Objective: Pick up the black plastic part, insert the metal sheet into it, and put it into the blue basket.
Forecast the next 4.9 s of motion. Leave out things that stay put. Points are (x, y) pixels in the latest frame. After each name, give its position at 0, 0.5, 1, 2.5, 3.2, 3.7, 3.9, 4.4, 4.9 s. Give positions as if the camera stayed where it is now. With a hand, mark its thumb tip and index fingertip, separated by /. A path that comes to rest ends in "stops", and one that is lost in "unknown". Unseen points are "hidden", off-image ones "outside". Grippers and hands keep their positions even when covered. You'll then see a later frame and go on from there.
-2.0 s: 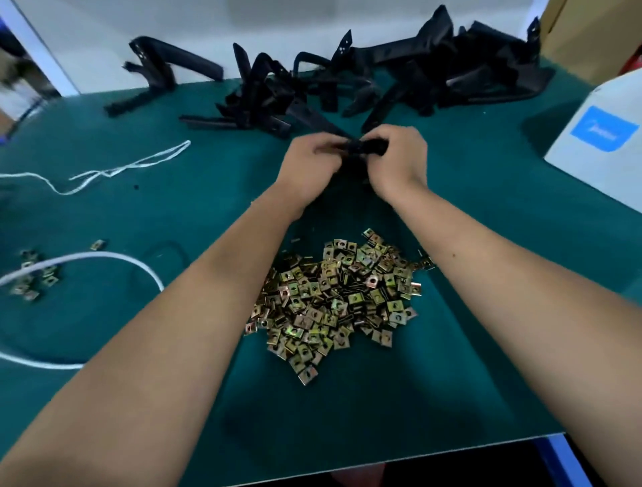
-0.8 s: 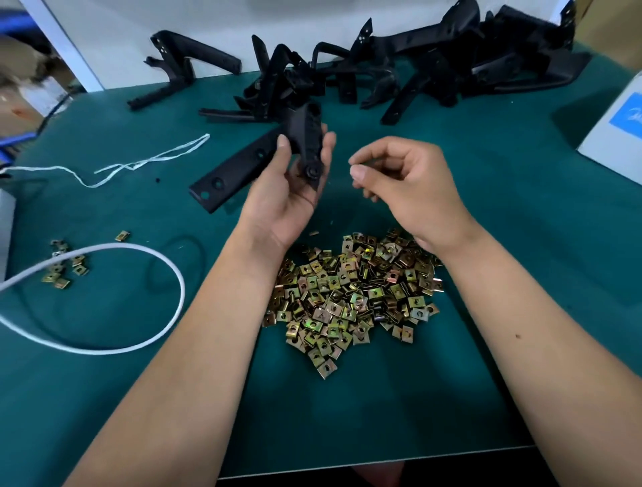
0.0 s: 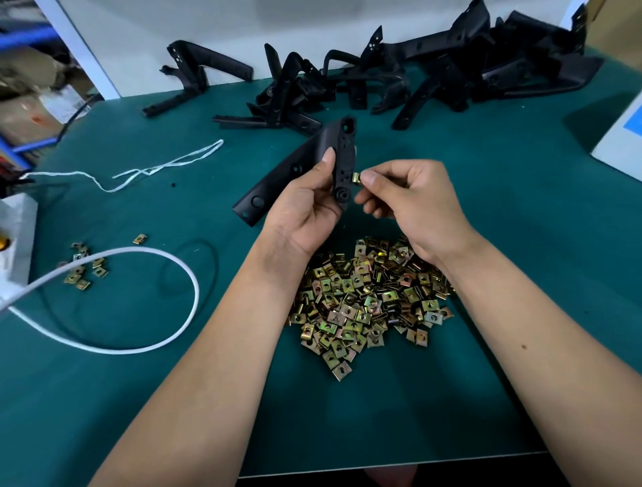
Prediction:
black plastic bracket: (304, 161) (314, 164) (313, 152) (279, 161) (284, 164) (287, 165) (292, 164) (307, 165) (297, 164)
brass metal clip: (356, 178) (355, 180) (360, 173) (326, 171) (333, 187) (336, 187) (342, 186) (352, 184) (343, 181)
brass metal clip: hidden hidden hidden (359, 182) (367, 190) (366, 197) (365, 200) (372, 181) (377, 180)
left hand: (336, 161)/(350, 161) (348, 161)/(361, 169) (354, 158)/(354, 151) (303, 137)/(321, 152) (313, 139)/(325, 154) (314, 140)/(328, 155) (315, 139)/(343, 158) (329, 148)/(356, 171) (323, 143)/(344, 164)
right hand: (366, 176)/(357, 182) (364, 176)/(359, 187) (363, 171)/(364, 177) (366, 195)/(358, 177) (378, 189)/(373, 190) (381, 201)/(369, 198) (375, 199)/(370, 190) (380, 182)/(374, 174) (384, 178)/(382, 179)

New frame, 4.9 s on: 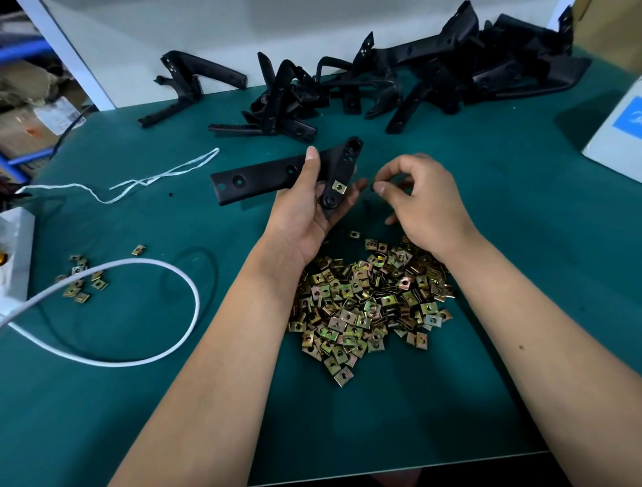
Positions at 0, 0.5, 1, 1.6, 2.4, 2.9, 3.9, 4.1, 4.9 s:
black plastic bracket: (293, 171) (303, 171) (304, 170) (305, 172) (315, 168) (298, 165) (2, 227) (83, 197) (282, 167)
brass metal clip: (339, 187) (348, 193) (348, 192) (347, 194) (362, 194) (343, 181) (122, 256) (128, 256) (153, 258)
brass metal clip: (372, 185) (372, 165) (371, 168) (370, 169) (374, 162) (355, 146) (80, 187) (148, 161) (329, 142)
left hand: (318, 150)/(340, 169) (336, 156)/(350, 169) (338, 157)/(346, 168) (339, 158)/(346, 169) (354, 159)/(356, 168) (329, 148)/(351, 171) (42, 196)/(51, 206) (116, 172)/(134, 182) (318, 173)/(325, 169)
right hand: (379, 182)/(377, 184) (377, 172)/(374, 166) (376, 175)/(380, 165) (376, 174)/(387, 162) (381, 167)/(403, 160) (349, 190)/(349, 196) (142, 251)/(154, 259) (207, 218)/(209, 223) (353, 199)/(341, 187)

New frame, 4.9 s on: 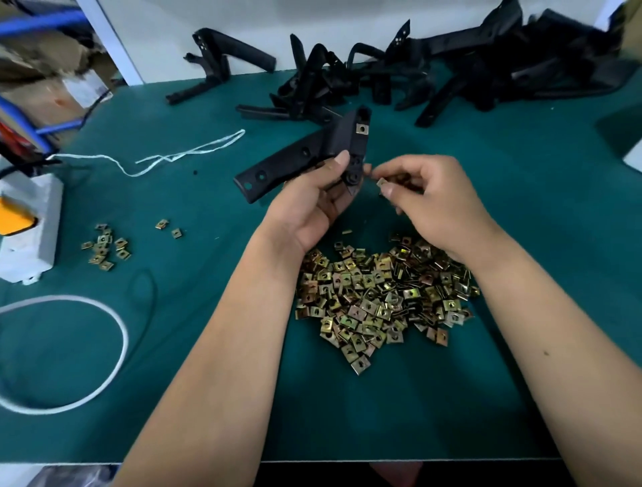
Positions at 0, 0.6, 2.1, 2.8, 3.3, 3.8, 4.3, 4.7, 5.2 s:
black plastic bracket: (311, 151) (329, 151) (338, 154) (342, 152) (350, 153) (350, 152) (468, 151) outside outside
brass metal clip: (362, 129) (381, 130) (394, 136) (398, 138) (407, 145) (406, 143) hidden hidden hidden
brass metal clip: (382, 183) (399, 164) (383, 169) (388, 172) hidden hidden hidden hidden hidden
left hand: (347, 160)/(354, 157) (364, 164)/(363, 160) (376, 172)/(373, 170) (379, 172)/(368, 167) (385, 183)/(377, 169) (387, 176)/(372, 171) (504, 190)/(481, 177) outside outside
right hand: (381, 189)/(370, 176) (394, 171)/(396, 164) (388, 171)/(402, 154) (409, 155)/(396, 144) (381, 153)/(402, 163) (402, 147)/(402, 169) (516, 137)/(492, 143) outside outside

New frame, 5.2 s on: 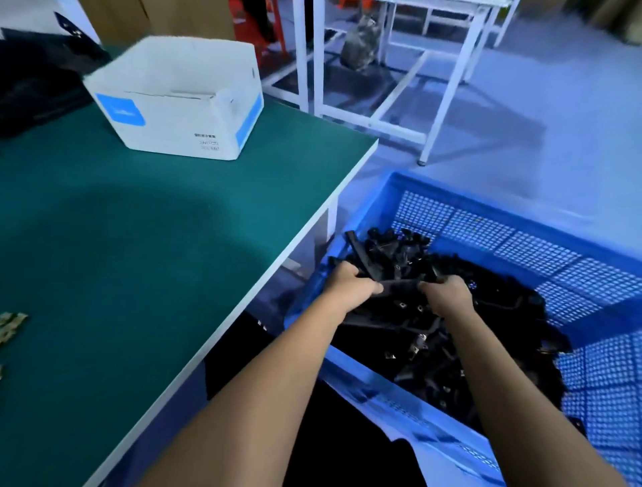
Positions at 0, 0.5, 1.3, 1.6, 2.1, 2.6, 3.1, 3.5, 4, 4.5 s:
black plastic bracket: (401, 288) (388, 292) hidden hidden hidden hidden hidden hidden hidden hidden
left hand: (384, 287)/(368, 281) (364, 162)/(371, 151) outside outside outside outside outside outside outside outside
right hand: (416, 284)/(427, 293) (386, 177)/(381, 182) outside outside outside outside outside outside outside outside

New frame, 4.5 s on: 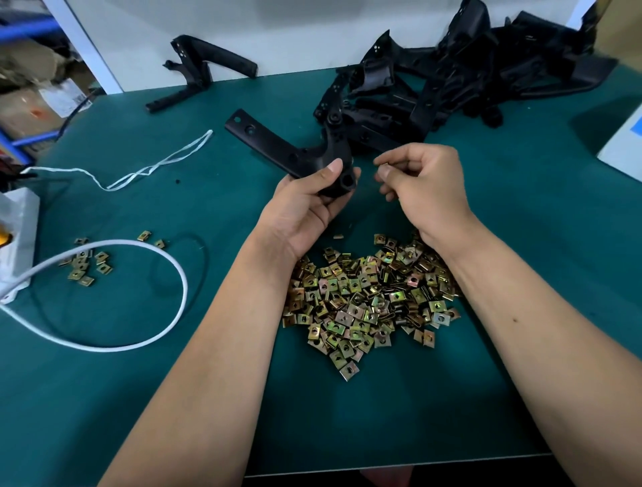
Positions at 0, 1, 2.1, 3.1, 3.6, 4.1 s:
black plastic bracket: (299, 160) (307, 161) (311, 160) (240, 148) (227, 162) (297, 164)
brass metal clip: (368, 181) (359, 170) (362, 172) (297, 149) (270, 173) (330, 200)
brass metal clip: (294, 198) (294, 198) (294, 198) (294, 198) (330, 185) (372, 171)
left hand: (340, 167)/(342, 160) (346, 172)/(345, 163) (352, 172)/(345, 160) (293, 151)/(288, 146) (264, 151)/(249, 143) (337, 161)/(319, 163)
right hand: (382, 172)/(376, 165) (362, 171)/(362, 165) (365, 174)/(371, 157) (346, 169)/(335, 159) (295, 196)/(306, 186) (375, 170)/(370, 168)

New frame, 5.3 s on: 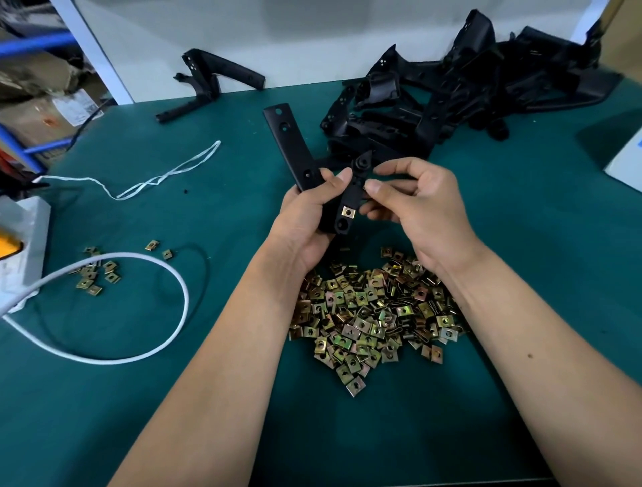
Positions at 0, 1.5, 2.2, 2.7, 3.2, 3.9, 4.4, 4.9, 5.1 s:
black plastic bracket: (311, 177) (320, 177) (359, 166) outside outside outside hidden hidden hidden
black plastic bracket: hidden hidden (368, 163) (368, 163) (368, 163) (368, 163) (368, 163) (408, 142) (363, 159)
left hand: (353, 178)/(338, 182) (361, 181)/(344, 185) (397, 171)/(389, 174) outside outside outside (445, 176)/(455, 160) (381, 128)/(363, 144) (340, 127)/(339, 143)
right hand: (368, 185)/(375, 175) (375, 187)/(371, 194) (412, 164)/(404, 178) outside outside outside (467, 187)/(466, 149) (390, 147)/(391, 156) (376, 171)/(361, 156)

